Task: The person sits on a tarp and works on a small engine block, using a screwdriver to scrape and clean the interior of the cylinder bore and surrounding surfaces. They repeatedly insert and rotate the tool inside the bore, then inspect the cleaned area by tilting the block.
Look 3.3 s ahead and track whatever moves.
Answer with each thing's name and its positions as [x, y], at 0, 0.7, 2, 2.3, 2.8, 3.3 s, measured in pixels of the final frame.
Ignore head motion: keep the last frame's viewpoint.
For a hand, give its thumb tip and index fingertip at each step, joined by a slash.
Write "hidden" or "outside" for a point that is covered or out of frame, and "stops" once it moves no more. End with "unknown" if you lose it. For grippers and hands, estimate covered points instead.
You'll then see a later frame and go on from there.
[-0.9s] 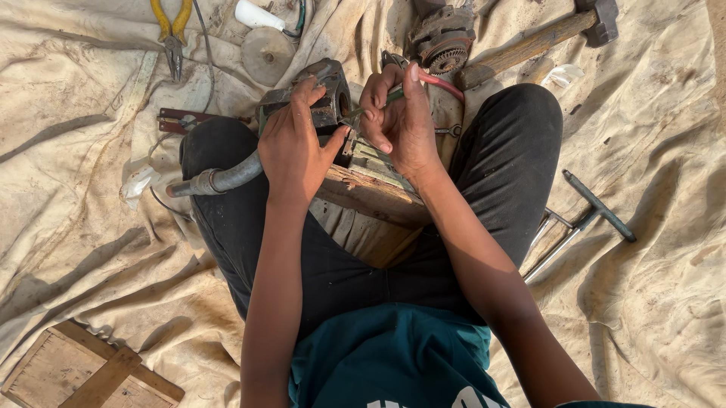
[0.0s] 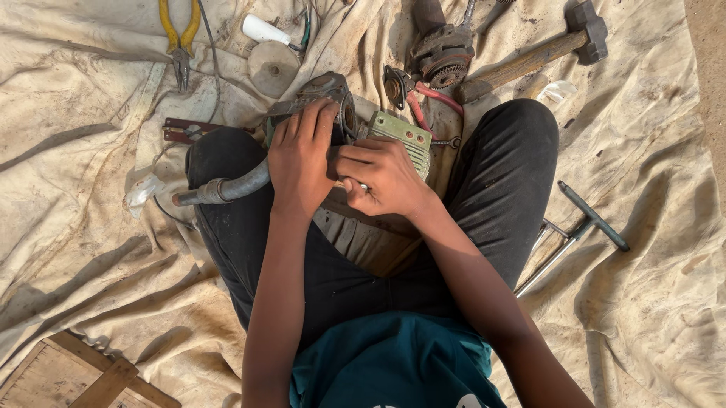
green-handled screwdriver: [352, 185] [365, 144] [389, 118] [408, 106] [461, 92] [444, 100]
dark metal housing with curved pipe: [311, 120] [311, 117] [314, 115] [314, 114] [319, 115] [293, 112]
left hand: [333, 145]/[333, 104] [346, 149]/[335, 104] [348, 148]/[334, 105] [347, 145]/[332, 105] [345, 150]/[326, 101] [325, 134]/[293, 89]
right hand: [343, 177]/[352, 175] [355, 143]/[360, 147] [372, 122]/[376, 111] [403, 105]/[402, 96] [470, 69]/[448, 63] [456, 75]/[420, 86]

